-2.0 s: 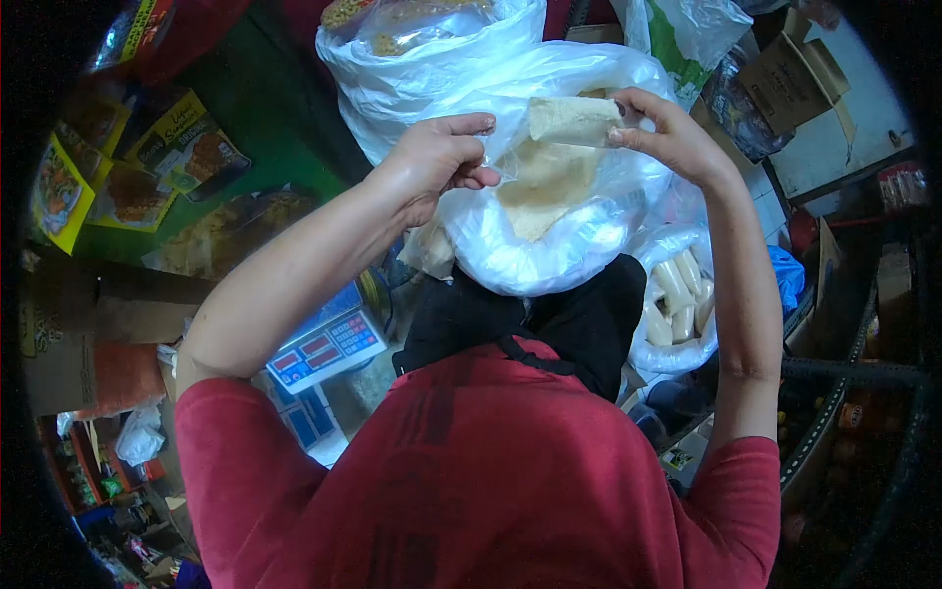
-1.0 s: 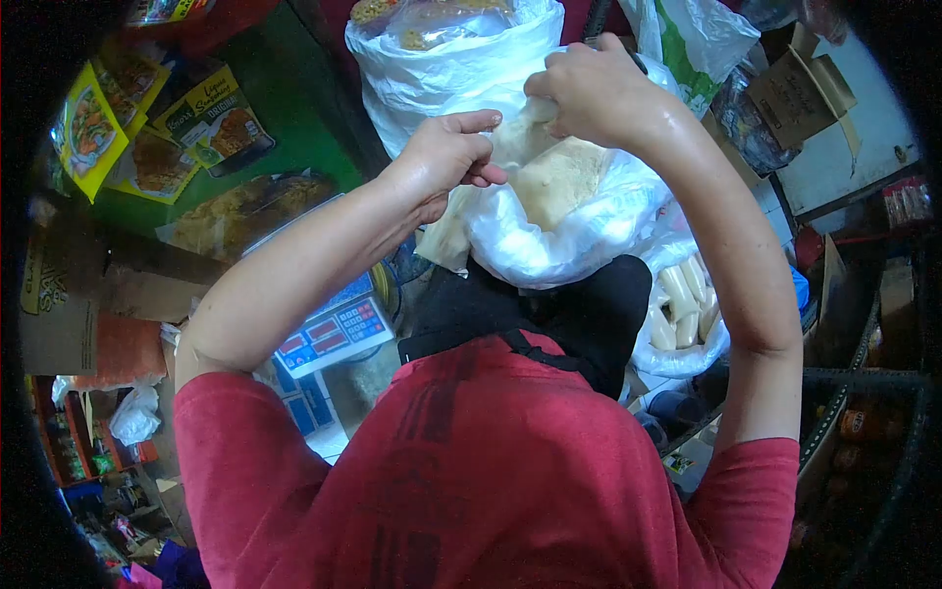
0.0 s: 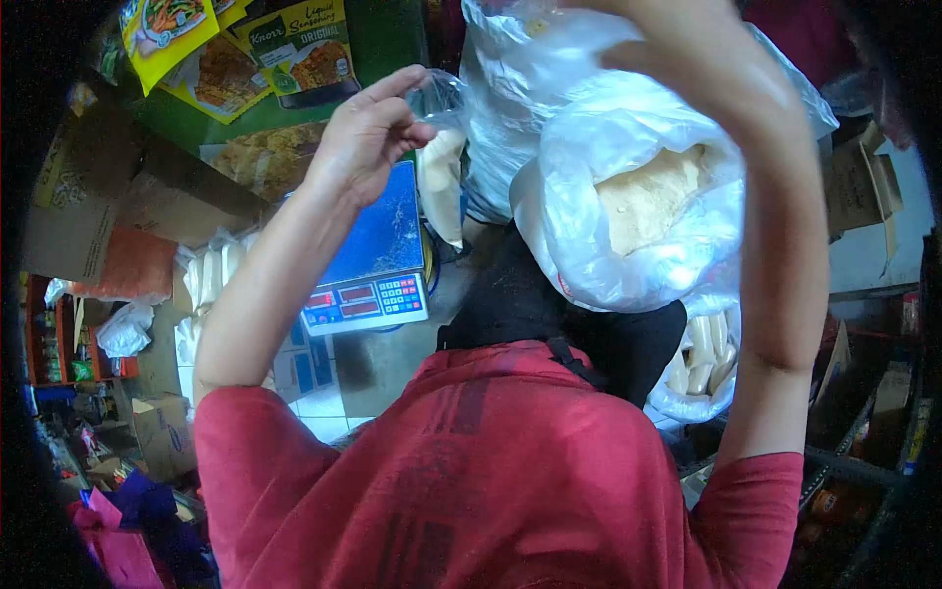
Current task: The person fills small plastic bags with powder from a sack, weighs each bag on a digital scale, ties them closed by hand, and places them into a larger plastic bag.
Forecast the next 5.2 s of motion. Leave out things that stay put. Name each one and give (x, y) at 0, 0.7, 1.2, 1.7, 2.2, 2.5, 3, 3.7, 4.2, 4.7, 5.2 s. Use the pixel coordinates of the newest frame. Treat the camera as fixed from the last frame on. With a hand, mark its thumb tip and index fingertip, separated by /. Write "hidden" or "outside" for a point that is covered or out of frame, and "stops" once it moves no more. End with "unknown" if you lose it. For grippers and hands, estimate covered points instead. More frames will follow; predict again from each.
small clear plastic bag of powder: (440, 177) (563, 241) (564, 243) (560, 245) (527, 235) (464, 195) (296, 178) (324, 223) (338, 220) (341, 219) (357, 210)
clear cut-bottle scoop with black cap: (567, 27) (629, 201) (675, 192) (660, 161) (587, 128) (700, 122) (665, 191) (662, 202) (660, 201) (651, 217) (636, 206)
left hand: (416, 116)/(430, 79) (535, 179)/(560, 130) (598, 172)/(616, 144) (598, 169)/(608, 144) (531, 161)/(547, 122) (436, 154)/(470, 124) (227, 164)/(240, 120) (366, 200)/(373, 175) (416, 214)/(417, 187) (407, 215)/(408, 198) (352, 212)/(354, 184)
right hand: (628, 54)/(595, 15) (604, 222)/(598, 196) (703, 215)/(702, 185) (691, 166)/(687, 135) (622, 96)/(621, 85) (721, 139)/(709, 88) (688, 206)/(686, 171) (674, 218)/(676, 185) (681, 216)/(683, 181) (667, 231)/(661, 203) (657, 221)/(657, 193)

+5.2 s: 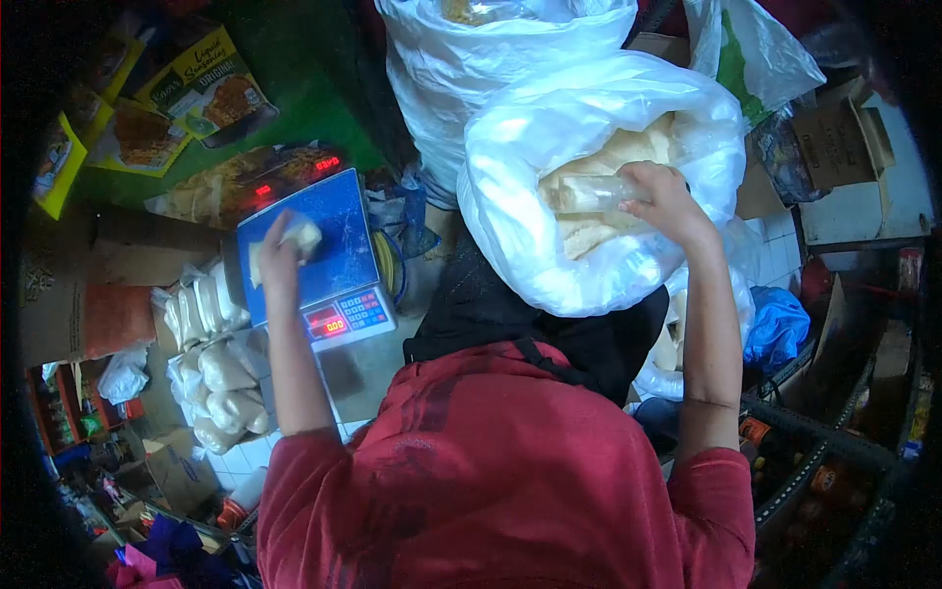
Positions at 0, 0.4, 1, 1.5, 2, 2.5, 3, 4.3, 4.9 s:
small clear plastic bag of powder: (299, 240) (309, 241) (481, 288) (441, 292) (384, 254) (242, 240) (276, 249) (288, 247) (292, 242)
clear cut-bottle scoop with black cap: (596, 193) (585, 193) (645, 173) (494, 205) (505, 158) (615, 197) (601, 191) (662, 200) (382, 224)
left hand: (294, 244)/(291, 213) (238, 250)/(235, 196) (486, 242)/(521, 179) (453, 247)/(462, 174) (338, 233)/(349, 170) (225, 226)/(227, 194) (335, 235)/(333, 209) (299, 244)/(285, 231) (294, 238)/(291, 227)
right hand: (622, 209)/(620, 176) (612, 207)/(611, 175) (689, 208)/(692, 155) (544, 194)/(528, 157) (581, 153)/(542, 79) (638, 214)/(637, 174) (620, 217)/(613, 164) (693, 216)/(689, 166) (398, 242)/(409, 215)

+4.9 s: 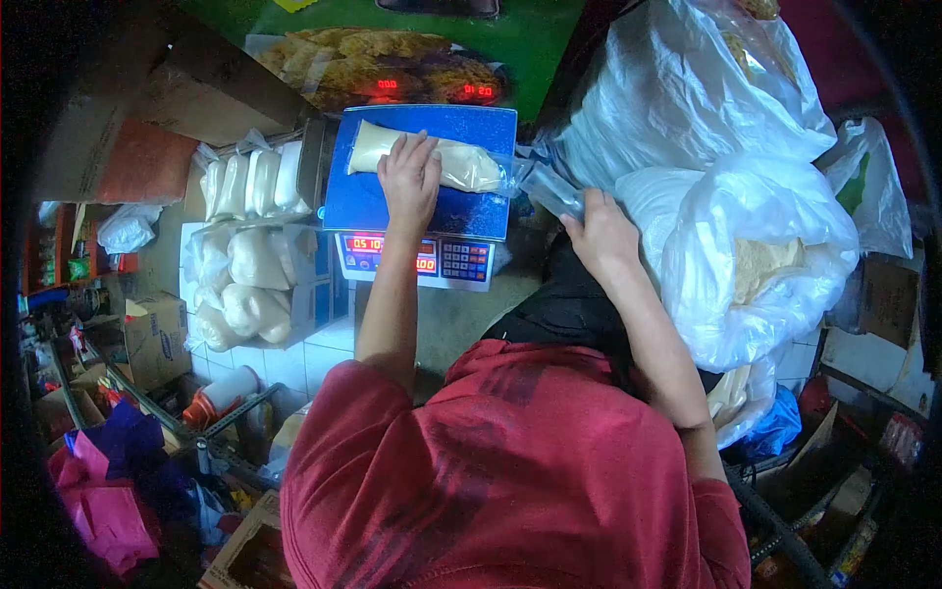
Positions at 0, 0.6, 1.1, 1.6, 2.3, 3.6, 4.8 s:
small clear plastic bag of powder: (430, 159) (422, 156) (419, 160) (419, 160) (409, 154) (427, 159) (446, 162)
clear cut-bottle scoop with black cap: (555, 193) (510, 183) (546, 200) (548, 198) (558, 197) (518, 179) (782, 309)
left hand: (437, 155)/(436, 141) (441, 165)/(441, 146) (252, 196)/(250, 177) (291, 175)/(289, 157) (469, 187)/(464, 163) (426, 143)/(423, 135) (540, 190)/(537, 157)
right hand: (568, 221)/(587, 199) (521, 199)/(531, 175) (561, 226)/(574, 199) (567, 227)/(581, 201) (573, 226)/(587, 201) (542, 195)/(550, 169) (778, 350)/(810, 318)

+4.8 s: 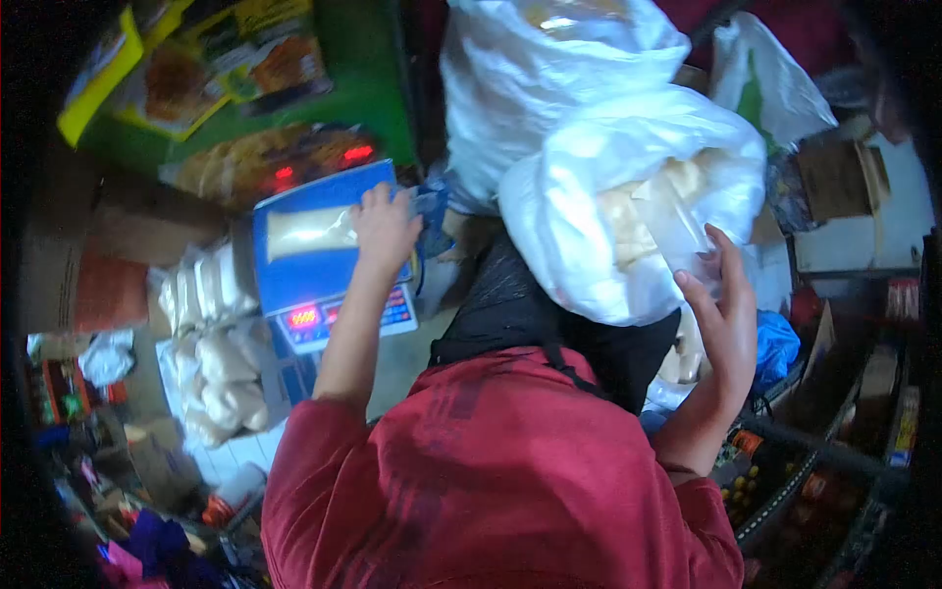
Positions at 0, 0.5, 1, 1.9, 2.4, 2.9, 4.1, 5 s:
small clear plastic bag of powder: (321, 230) (370, 235) (370, 235) (316, 246) (268, 188) hidden (774, 418) (745, 399)
clear cut-bottle scoop with black cap: (677, 233) (656, 234) stops
left hand: (417, 223)/(405, 196) (609, 212)/(598, 172) (592, 189)/(594, 149) (391, 219)/(386, 209) (194, 71)/(208, 48) unknown
right hand: (674, 274)/(704, 227) (697, 144)/(690, 102) (708, 132)/(710, 104) (733, 333)/(748, 312) (760, 338)/(773, 311) unknown

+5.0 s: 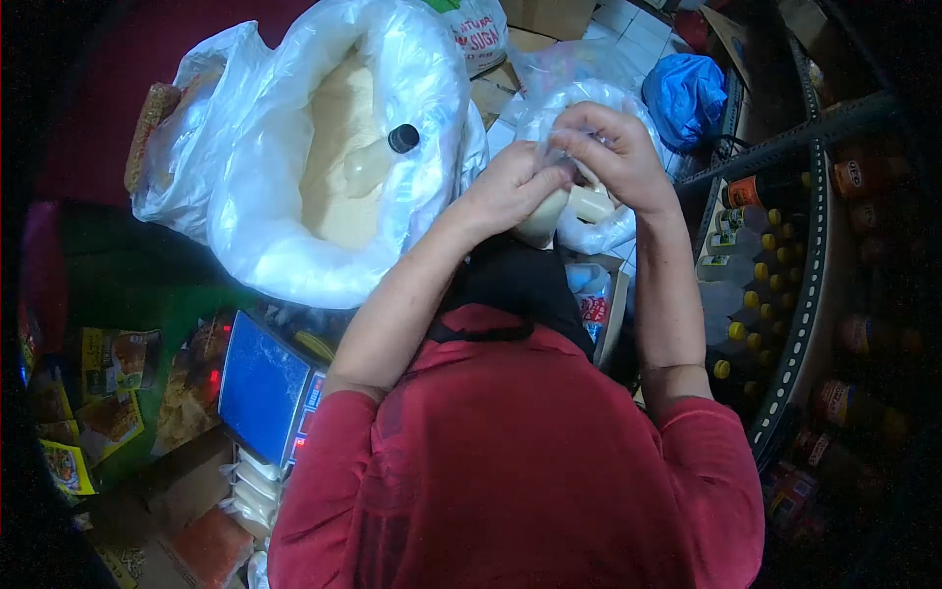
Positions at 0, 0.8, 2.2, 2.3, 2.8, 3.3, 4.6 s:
small clear plastic bag of powder: (543, 211) (541, 206) (529, 230) (538, 230) (552, 224) (548, 223) (537, 158)
left hand: (569, 180)/(569, 178) (549, 194)/(544, 190) (564, 219)/(571, 171) (577, 210)/(583, 178) (568, 189)/(562, 180) (565, 182)/(548, 180) (484, 44)/(503, 77)
right hand: (555, 150)/(549, 145) (504, 238)/(534, 193) (529, 180)/(531, 162) (528, 169)/(526, 147) (576, 144)/(576, 144) (571, 132)/(571, 130) (559, 216)/(558, 167)

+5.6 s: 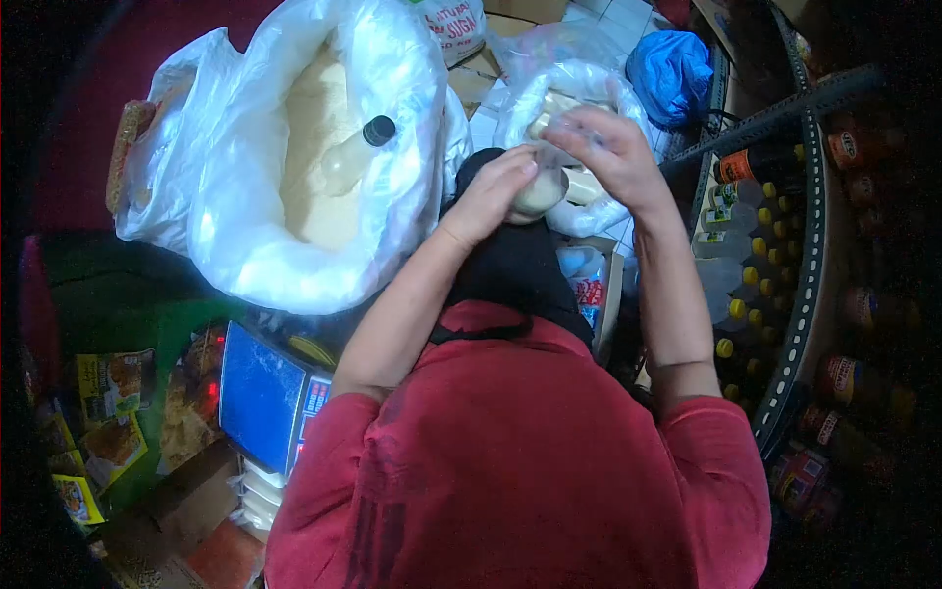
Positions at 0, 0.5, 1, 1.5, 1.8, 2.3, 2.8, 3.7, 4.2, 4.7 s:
small clear plastic bag of powder: (539, 191) (525, 198) (526, 192) (529, 190) (523, 191) (524, 188) (521, 189) (532, 166) (516, 179) (494, 195)
left hand: (546, 179)/(549, 176) (569, 180)/(570, 159) (546, 177)/(558, 172) (560, 175)/(567, 169) (551, 167)/(557, 170) (543, 162)/(546, 158) (538, 165)/(545, 176) (459, 79)/(482, 103) (501, 134)/(507, 147) (556, 238)/(559, 226)
right hand: (557, 142)/(547, 136) (541, 142)/(531, 127) (557, 125)/(543, 119) (550, 121)/(537, 116) (593, 113)/(585, 111) (545, 126)/(535, 126) (587, 109)/(582, 108) (611, 197)/(578, 160) (562, 207)/(562, 188) (580, 250)/(575, 260)

